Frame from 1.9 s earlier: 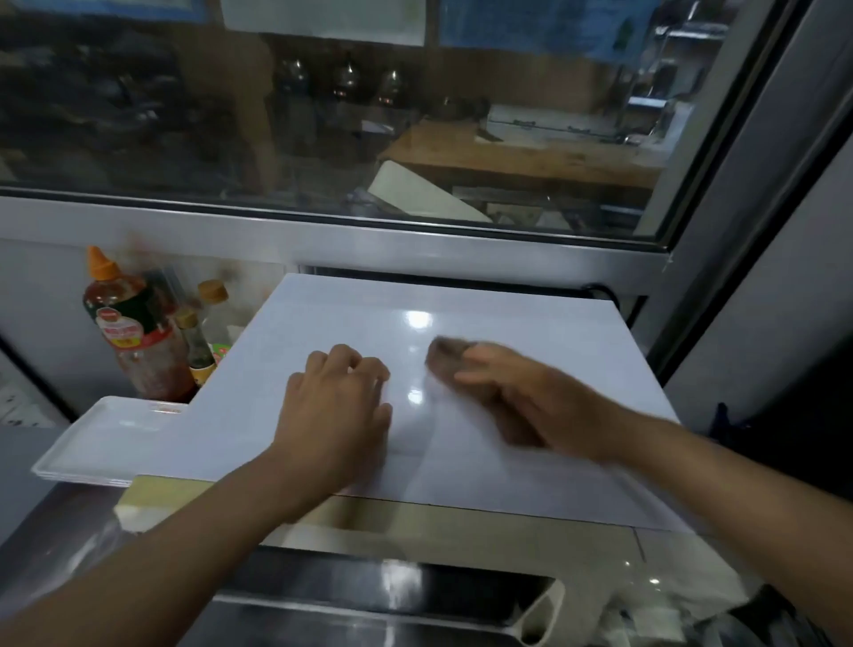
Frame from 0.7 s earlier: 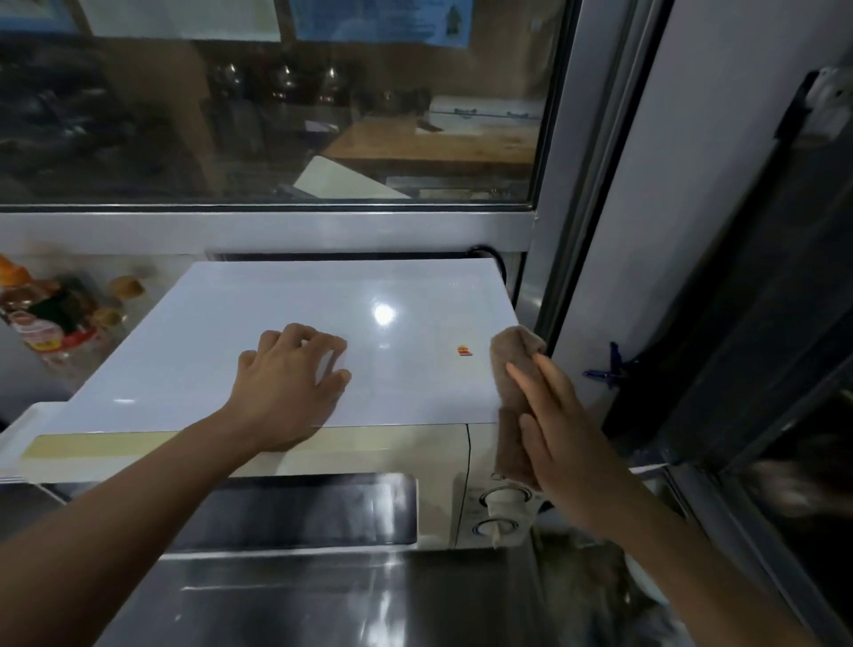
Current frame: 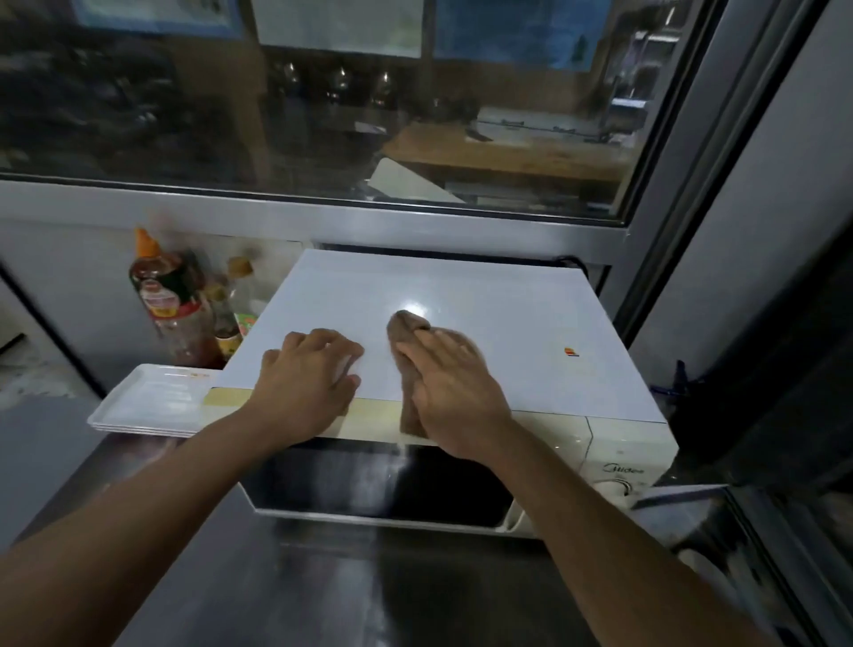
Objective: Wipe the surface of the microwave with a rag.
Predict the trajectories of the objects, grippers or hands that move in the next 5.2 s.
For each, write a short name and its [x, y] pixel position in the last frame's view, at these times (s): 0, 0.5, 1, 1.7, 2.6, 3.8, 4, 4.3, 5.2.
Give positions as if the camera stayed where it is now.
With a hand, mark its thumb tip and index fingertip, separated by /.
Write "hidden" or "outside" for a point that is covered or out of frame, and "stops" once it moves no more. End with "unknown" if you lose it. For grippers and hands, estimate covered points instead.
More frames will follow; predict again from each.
brown-grey rag: [409, 360] [330, 350] [297, 342] [262, 311] [186, 399] [526, 407] [491, 401] [495, 409] [650, 435]
left hand: [348, 368]/[354, 347] [263, 380]/[267, 350] [240, 383]/[235, 347] [232, 385]/[214, 338] [168, 419]/[160, 364] [346, 434]/[360, 379] [338, 440]/[356, 395] [387, 444]/[416, 404] [492, 452]/[492, 407]
right hand: [428, 370]/[412, 323] [335, 366]/[328, 317] [297, 354]/[297, 318] [273, 319]/[253, 303] [207, 420]/[193, 383] [528, 432]/[530, 398] [476, 428]/[482, 387] [502, 439]/[499, 385] [647, 443]/[667, 404]

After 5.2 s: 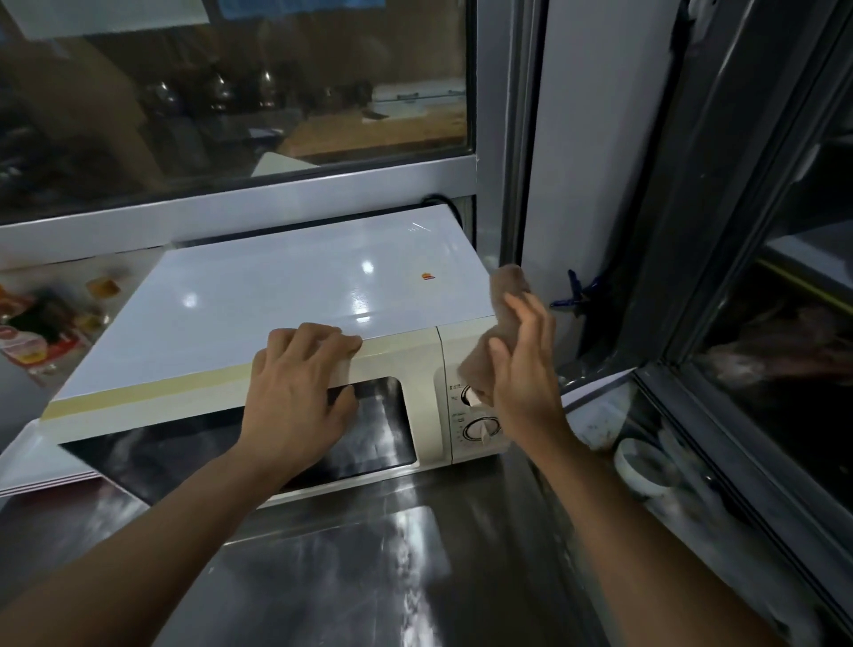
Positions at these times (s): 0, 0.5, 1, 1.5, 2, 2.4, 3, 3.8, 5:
brown-grey rag: [498, 327] [496, 374] [447, 381] [448, 416] [445, 367] [439, 462] [437, 467] [501, 449] [512, 410]
left hand: [348, 382]/[352, 344] [365, 367]/[367, 342] [366, 370]/[363, 341] [369, 366]/[365, 336] [368, 367]/[366, 335] [368, 365]/[365, 335] [369, 363]/[367, 328] [370, 364]/[368, 329] [370, 369]/[366, 335]
right hand: [496, 334]/[508, 295] [512, 353]/[530, 351] [421, 398]/[453, 374] [414, 425]/[437, 420] [408, 396]/[437, 388] [415, 461]/[440, 449] [422, 477]/[457, 448] [486, 457]/[519, 443] [515, 393]/[526, 380]

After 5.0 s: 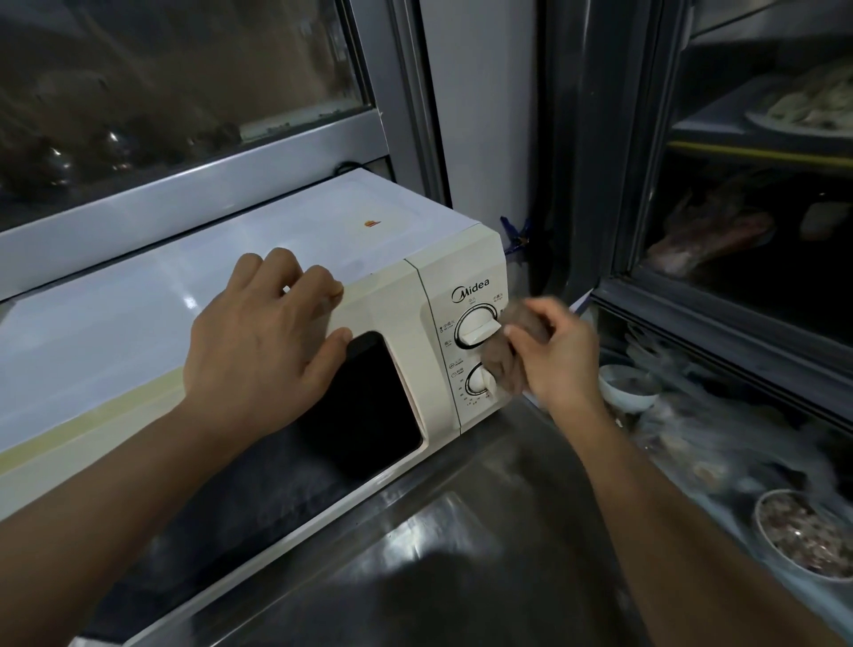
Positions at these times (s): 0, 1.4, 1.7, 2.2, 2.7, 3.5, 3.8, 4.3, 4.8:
brown-grey rag: [510, 341] [507, 299] [459, 284] [508, 323] [472, 367] [460, 373] [427, 343] [447, 401] [488, 416]
right hand: [508, 323]/[515, 303] [511, 282]/[523, 275] [436, 302]/[453, 285] [529, 313]/[529, 309] [465, 373]/[471, 360] [465, 360]/[459, 344] [421, 355]/[431, 314] [458, 402]/[450, 367] [499, 408]/[504, 391]

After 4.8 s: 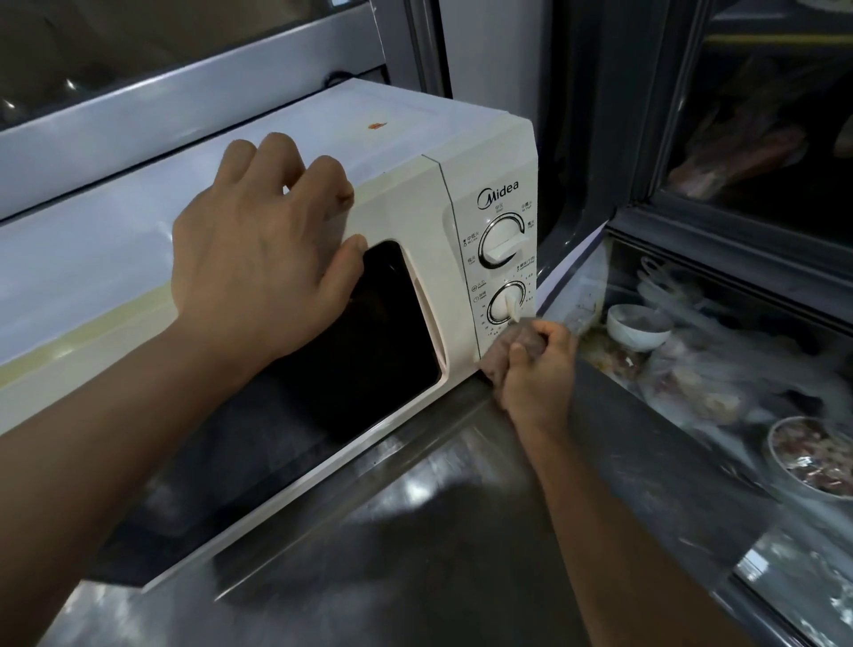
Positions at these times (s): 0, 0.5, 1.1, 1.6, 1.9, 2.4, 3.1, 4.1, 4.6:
brown-grey rag: [509, 347] [538, 317] [484, 376] [437, 401] [453, 368] [408, 209] [418, 238] [397, 383] [331, 294]
left hand: [352, 230]/[324, 192] [352, 230]/[324, 190] [354, 230]/[323, 192] [351, 236]/[326, 196] [292, 223]/[308, 174] [150, 326]/[187, 280] [160, 347]/[185, 284] [159, 349]/[184, 276] outside/[27, 335]
right hand: [522, 338]/[527, 320] [526, 304]/[544, 295] [505, 360]/[506, 356] [452, 397]/[457, 386] [452, 361]/[467, 353] [395, 244]/[420, 213] [410, 249]/[431, 225] [393, 375]/[424, 363] [323, 329]/[345, 272]

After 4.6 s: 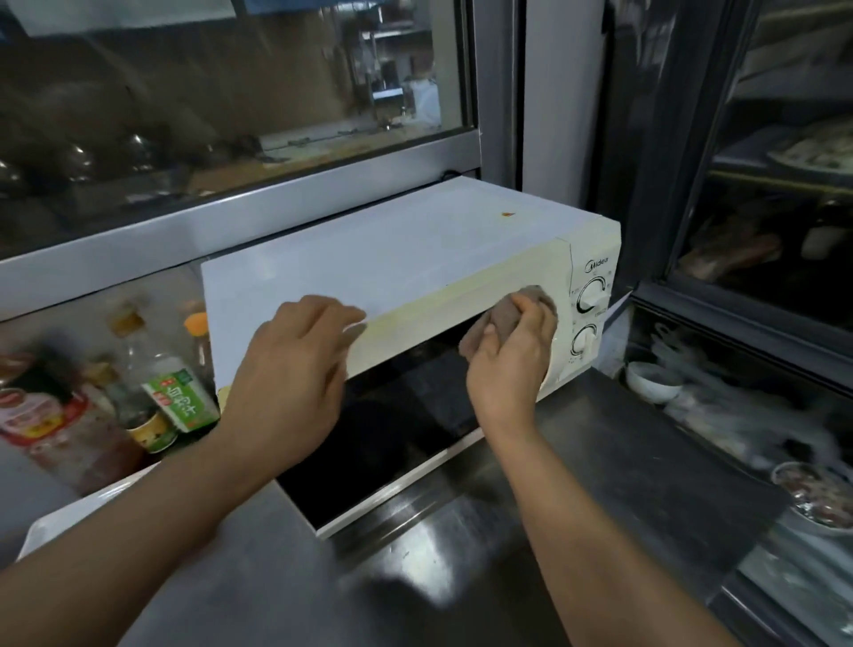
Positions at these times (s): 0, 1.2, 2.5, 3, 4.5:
brown-grey rag: [500, 316] [434, 355] [277, 448] [302, 504] [494, 398]
left hand: [333, 360]/[354, 321] [300, 377]/[315, 333] [174, 456]/[235, 372] [216, 448]/[242, 378] [272, 385]/[287, 354]
right hand: [493, 338]/[509, 303] [421, 402]/[424, 345] [260, 450]/[278, 425] [295, 497]/[303, 468] [489, 403]/[524, 371]

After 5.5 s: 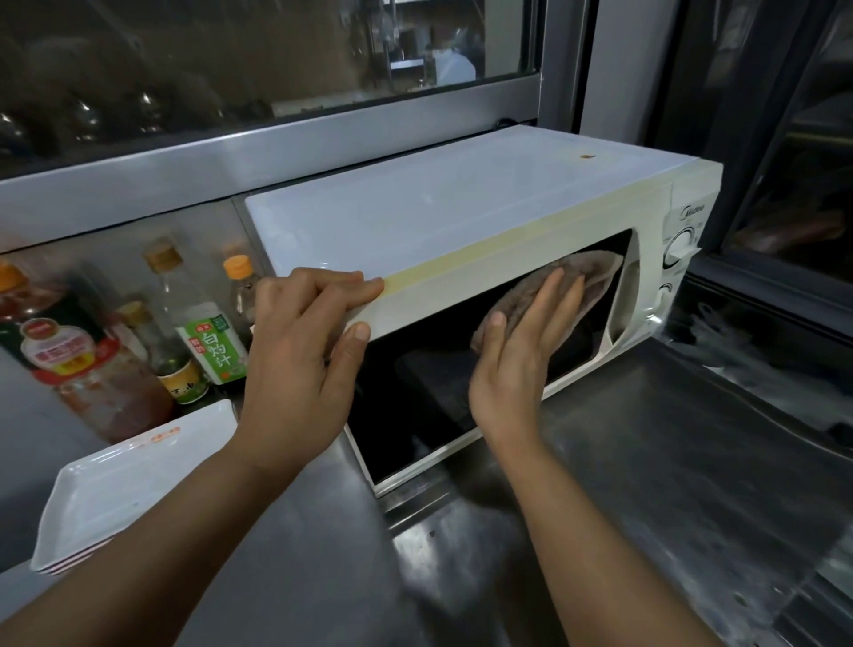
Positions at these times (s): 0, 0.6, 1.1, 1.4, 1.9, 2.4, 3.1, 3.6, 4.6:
brown-grey rag: [540, 293] [455, 334] [425, 347] [412, 459] [393, 456] [486, 427] [592, 366] [552, 390] [468, 446]
left hand: [360, 313]/[375, 280] [319, 341]/[335, 298] [316, 344]/[335, 298] [317, 344]/[335, 299] [317, 341]/[333, 298] [318, 336]/[333, 294] [342, 300]/[363, 281] [342, 300]/[359, 285] [294, 338]/[319, 307]
right hand: [500, 307]/[559, 269] [432, 362]/[474, 301] [410, 373]/[447, 330] [393, 474]/[414, 451] [377, 467]/[401, 448] [485, 435]/[502, 414] [601, 365]/[615, 351] [569, 385]/[573, 381] [475, 445]/[479, 435]

